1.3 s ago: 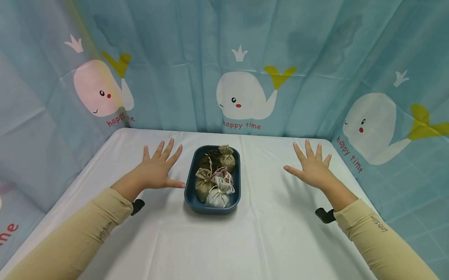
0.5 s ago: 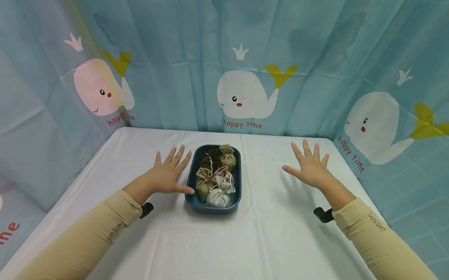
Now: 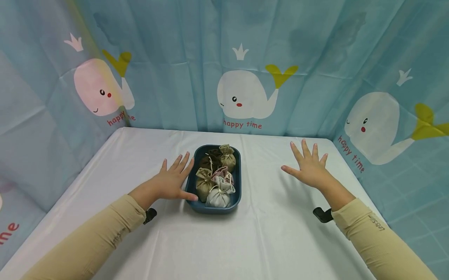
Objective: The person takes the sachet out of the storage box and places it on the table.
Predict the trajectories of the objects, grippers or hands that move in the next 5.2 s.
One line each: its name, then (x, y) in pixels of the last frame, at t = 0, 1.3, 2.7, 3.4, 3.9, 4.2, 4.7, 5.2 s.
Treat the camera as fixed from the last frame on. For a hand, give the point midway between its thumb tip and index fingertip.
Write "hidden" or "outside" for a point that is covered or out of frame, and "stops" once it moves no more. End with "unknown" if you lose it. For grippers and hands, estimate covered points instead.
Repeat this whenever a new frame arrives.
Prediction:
right hand: (284, 155) (275, 154) (243, 147) (230, 165) (225, 183) (223, 189) (223, 194) (223, 194)

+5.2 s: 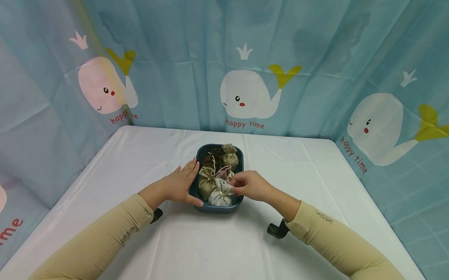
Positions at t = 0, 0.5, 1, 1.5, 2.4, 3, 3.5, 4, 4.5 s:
white drawstring sachet: (221, 194) (224, 193) (226, 188) (233, 176) (248, 159) (257, 154) (263, 157) (264, 159) (263, 162)
right hand: (227, 193) (227, 187) (231, 180) (239, 168) (255, 150) (263, 145) (268, 148) (269, 151) (269, 154)

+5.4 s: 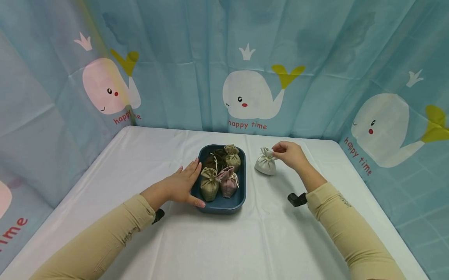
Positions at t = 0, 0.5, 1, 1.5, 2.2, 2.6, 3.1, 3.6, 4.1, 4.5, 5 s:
right hand: (268, 152) (256, 148) (238, 155) (228, 164) (223, 172) (225, 172) (226, 173) (228, 172) (228, 170) (230, 169) (233, 166)

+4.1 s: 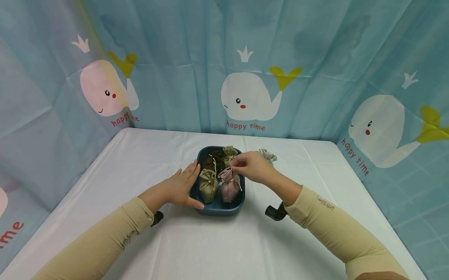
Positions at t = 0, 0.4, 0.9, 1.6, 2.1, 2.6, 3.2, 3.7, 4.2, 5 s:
pink drawstring sachet: (229, 187) (231, 187) (232, 185) (241, 176) (254, 168) (270, 161) (286, 158) (291, 158) (290, 162) (286, 167)
right hand: (227, 171) (229, 170) (232, 168) (244, 158) (259, 150) (278, 143) (295, 141) (300, 143) (299, 148) (293, 154)

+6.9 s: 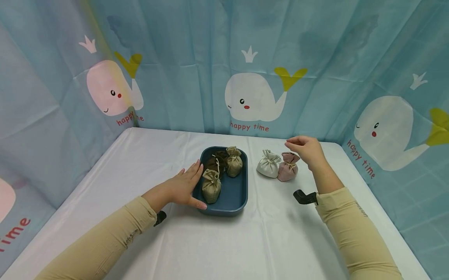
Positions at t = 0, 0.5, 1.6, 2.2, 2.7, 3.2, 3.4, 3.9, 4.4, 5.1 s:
olive-gold drawstring sachet: (211, 187) (211, 187) (211, 187) (211, 187) (211, 187) (211, 187) (211, 187) (211, 187) (215, 184) (219, 177)
right hand: (283, 142) (263, 141) (224, 148) (211, 158) (207, 168) (206, 175) (209, 177) (211, 178) (212, 172) (219, 164)

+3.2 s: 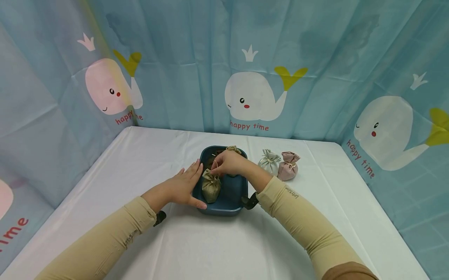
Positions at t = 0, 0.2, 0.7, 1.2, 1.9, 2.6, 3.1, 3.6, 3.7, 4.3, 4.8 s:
olive-gold drawstring sachet: (211, 187) (211, 187) (211, 186) (215, 184) (219, 176) (233, 169) (252, 163) (264, 166) (265, 167) (264, 174) (261, 178)
right hand: (206, 175) (209, 177) (211, 177) (212, 172) (219, 164) (235, 155) (256, 149) (269, 152) (270, 154) (267, 161) (264, 166)

